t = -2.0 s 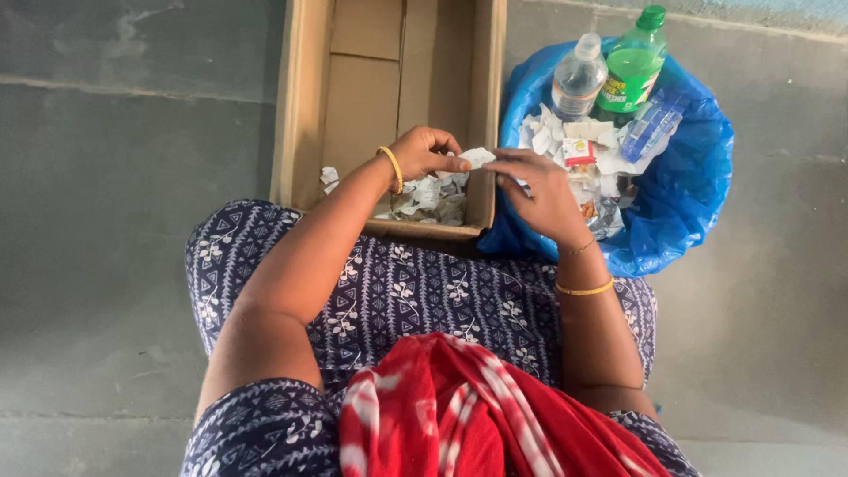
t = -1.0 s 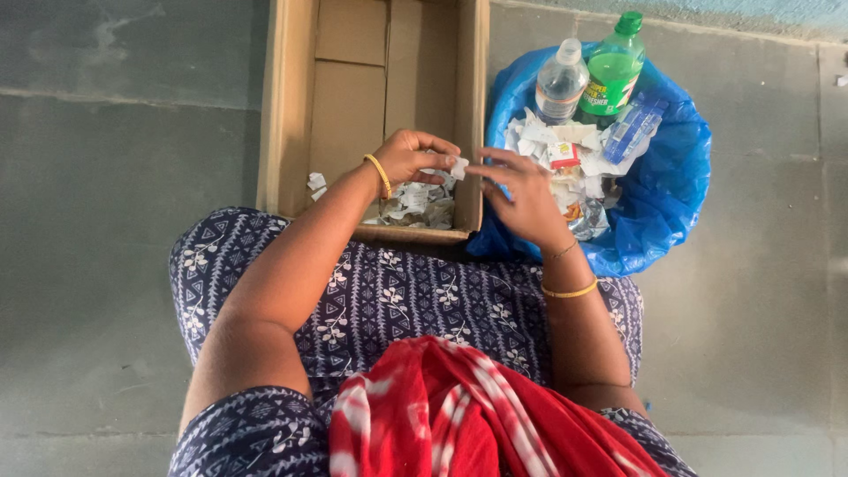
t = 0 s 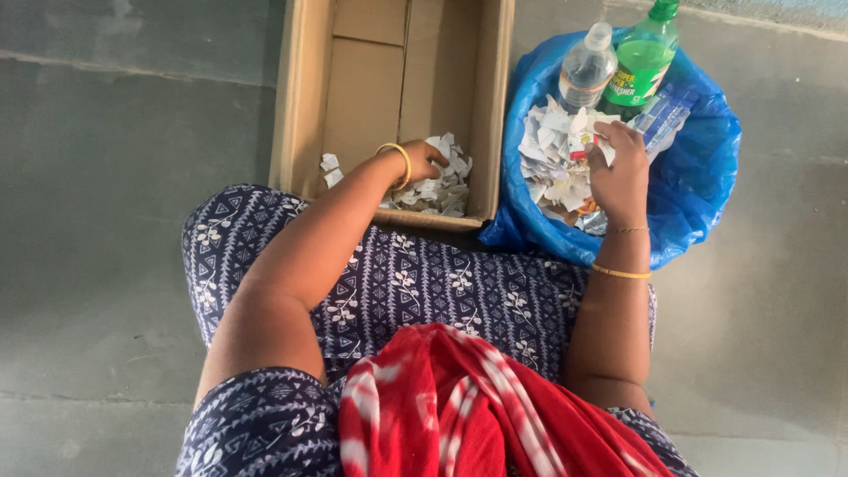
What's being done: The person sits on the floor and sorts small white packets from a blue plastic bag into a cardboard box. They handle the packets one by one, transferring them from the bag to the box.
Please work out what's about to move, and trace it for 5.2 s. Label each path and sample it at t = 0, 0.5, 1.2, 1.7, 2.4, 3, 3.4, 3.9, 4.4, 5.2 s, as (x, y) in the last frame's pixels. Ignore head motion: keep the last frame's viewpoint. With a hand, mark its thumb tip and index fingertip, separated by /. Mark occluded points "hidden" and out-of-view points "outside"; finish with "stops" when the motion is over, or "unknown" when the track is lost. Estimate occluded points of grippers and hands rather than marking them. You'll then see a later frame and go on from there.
small white paper scrap: hidden hidden (467, 135) (595, 146) hidden hidden hidden hidden hidden hidden
rectangular white paper scrap: hidden hidden hidden hidden hidden (463, 158) (470, 162) (607, 144) (646, 126) (646, 126)
folded white paper scrap: hidden hidden hidden hidden hidden hidden hidden (455, 164) (454, 155) (481, 145)
left hand: (434, 177)/(444, 165) (435, 195)/(443, 169) (465, 148)/(463, 124) (440, 169)/(440, 165) (436, 158)/(434, 148) (458, 146)/(459, 126) (464, 155)/(470, 122) (459, 151)/(465, 119) (454, 141)/(453, 114) (466, 143)/(475, 107)
right hand: (590, 150)/(599, 126) (576, 149)/(582, 127) (490, 173)/(486, 151) (581, 143)/(577, 125) (620, 144)/(622, 128) (539, 153)/(528, 138) (515, 169)/(496, 158) (595, 146)/(596, 120) (640, 147)/(652, 124) (502, 177)/(485, 155)

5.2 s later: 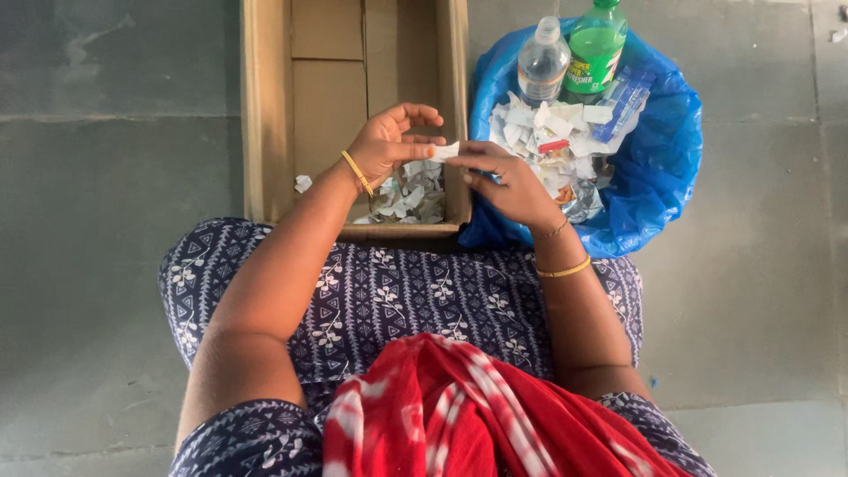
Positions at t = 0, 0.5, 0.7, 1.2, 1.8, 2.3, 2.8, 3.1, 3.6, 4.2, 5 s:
folded white paper scrap: (444, 151) (591, 102) hidden hidden hidden hidden hidden hidden hidden hidden hidden
long printed paper strip: hidden hidden hidden hidden (433, 137) (451, 147) (454, 158) (453, 161) (475, 160) (553, 120) (518, 124)
left hand: (429, 151)/(434, 116) (412, 136)/(408, 119) (411, 139)/(406, 125) (406, 178)/(415, 170) (423, 144)/(421, 130) (442, 139)/(438, 143) (450, 143)/(439, 152) (453, 142)/(431, 160) (461, 165)/(461, 148) (411, 126)/(412, 127) (380, 190)/(383, 179)
right hand: (468, 181)/(449, 160) (580, 140)/(579, 110) (578, 144)/(561, 125) (571, 137)/(561, 121) (538, 139)/(534, 122) (469, 166)/(472, 144) (473, 169)/(472, 154) (472, 158)/(473, 157) (487, 153)/(492, 154) (537, 138)/(557, 114) (548, 128)/(553, 113)

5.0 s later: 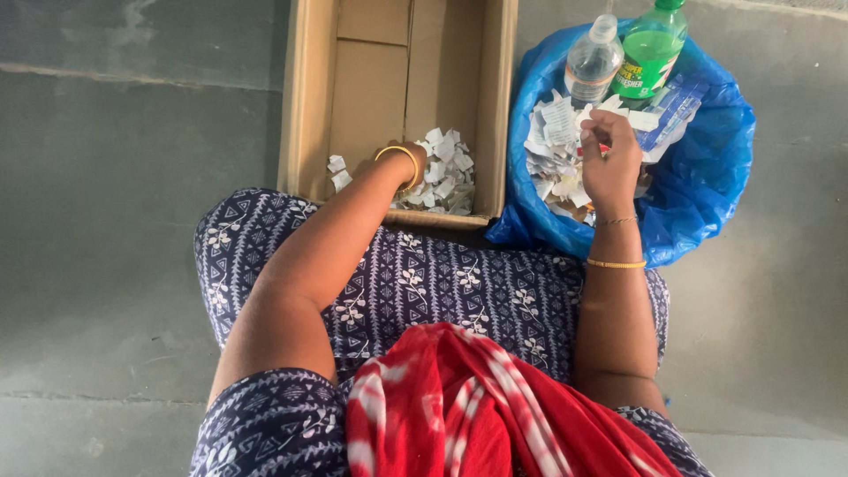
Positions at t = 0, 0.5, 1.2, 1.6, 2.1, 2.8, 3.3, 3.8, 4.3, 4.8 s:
tiny white paper scrap: hidden hidden (488, 159) (604, 132) hidden hidden hidden hidden hidden hidden
wide white paper scrap: hidden hidden hidden hidden hidden hidden (481, 139) (488, 147) (578, 144) hidden
left hand: (407, 179)/(411, 169) (412, 173)/(412, 169) (481, 159)/(482, 141) (455, 135)/(454, 119) (447, 166)/(448, 153) (425, 176)/(449, 157) (472, 139)/(471, 120) (478, 146)/(496, 126) (437, 117)/(436, 100) (429, 172)/(438, 161)
right hand: (587, 132)/(594, 116) (586, 133)/(590, 118) (491, 170)/(499, 159) (595, 139)/(605, 126) (602, 133)/(609, 117) (590, 134)/(592, 123) (519, 158)/(517, 144) (503, 176)/(498, 158) (572, 147)/(580, 128) (573, 153)/(573, 129)

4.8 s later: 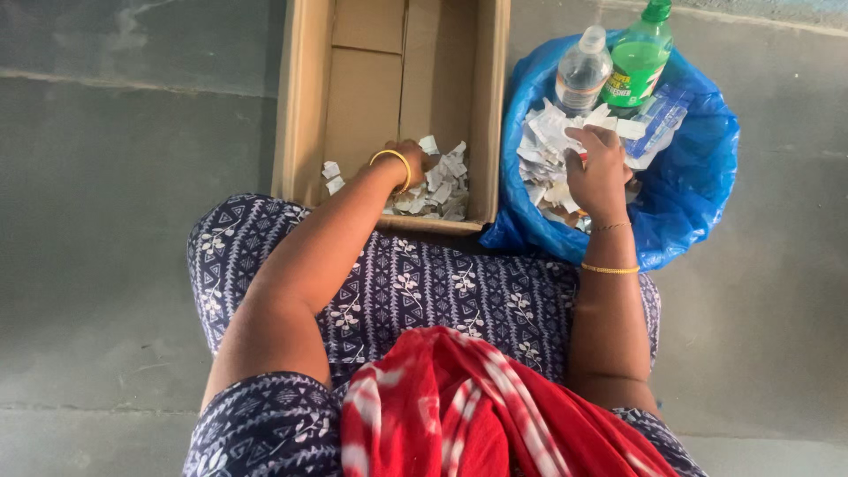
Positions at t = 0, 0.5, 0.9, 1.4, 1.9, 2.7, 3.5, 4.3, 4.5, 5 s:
rounded white paper scrap: (428, 144) (429, 142) (467, 144) (468, 141) (558, 131) hidden hidden hidden hidden hidden
left hand: (424, 175)/(433, 164) (436, 173)/(438, 166) (462, 142)/(459, 123) (463, 139)/(460, 121) (456, 126)/(454, 113) (424, 178)/(427, 157) (463, 144)/(460, 128) (433, 154)/(433, 125) (423, 177)/(441, 156) (431, 167)/(437, 147)
right hand: (567, 157)/(567, 133) (562, 154)/(557, 134) (529, 163)/(519, 140) (517, 168)/(507, 144) (565, 155)/(566, 128) (591, 147)/(587, 127) (510, 171)/(496, 152) (616, 143)/(615, 125) (607, 145)/(605, 128) (594, 149)/(591, 131)

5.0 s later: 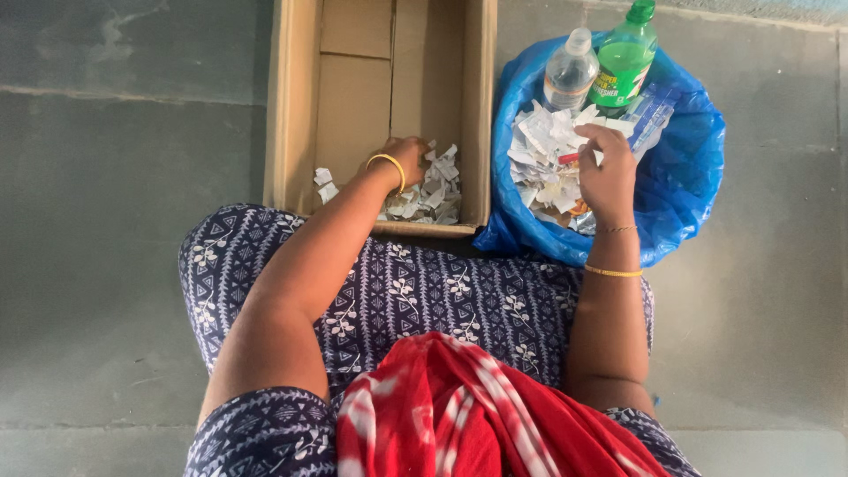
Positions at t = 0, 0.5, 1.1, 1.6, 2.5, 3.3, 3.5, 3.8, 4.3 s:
square white paper scrap: (429, 154) (470, 151) (603, 127) hidden hidden hidden hidden hidden hidden
small white paper scrap: hidden hidden hidden hidden (466, 140) (483, 138) (601, 156) hidden hidden
left hand: (423, 170)/(429, 150) (462, 154)/(461, 130) (426, 143)/(424, 118) (419, 173)/(431, 160) (467, 142)/(458, 134) (464, 126)/(463, 114) (446, 125)/(440, 109) (433, 129)/(423, 113) (430, 195)/(431, 184)
right hand: (584, 149)/(580, 132) (504, 176)/(489, 154) (605, 153)/(615, 131) (601, 149)/(606, 126) (521, 159)/(520, 141) (501, 178)/(497, 148) (584, 150)/(592, 123) (611, 155)/(631, 130) (615, 149)/(630, 125)

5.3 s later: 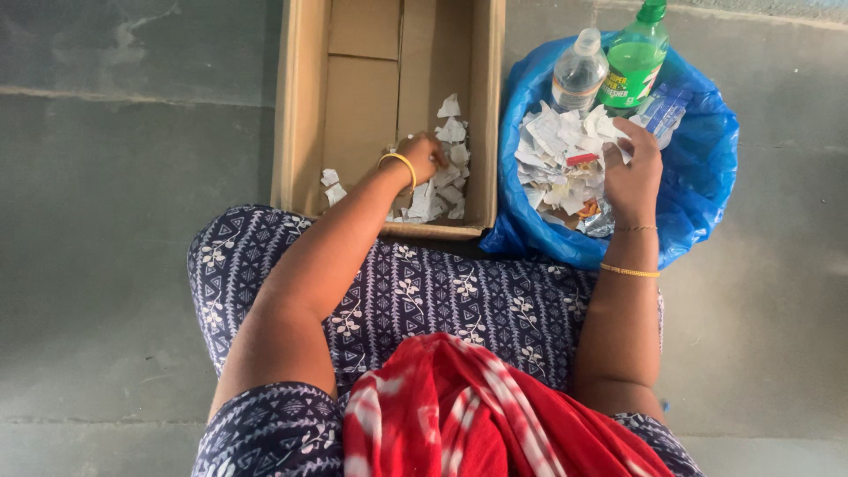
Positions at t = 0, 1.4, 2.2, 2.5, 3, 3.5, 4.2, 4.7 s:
triangular white paper scrap: hidden hidden hidden (469, 158) (488, 167) (519, 147) hidden hidden
left hand: (433, 164)/(445, 162) (440, 138)/(440, 119) (439, 147)/(439, 130) (463, 151)/(450, 130) (478, 168)/(481, 133) (463, 154)/(468, 131) (420, 144)/(427, 133) (439, 165)/(452, 159)
right hand: (607, 146)/(615, 121) (594, 144)/(602, 120) (564, 148)/(569, 126) (492, 172)/(492, 153) (507, 160)/(506, 161) (542, 148)/(540, 143) (610, 144)/(622, 122) (587, 146)/(596, 124)

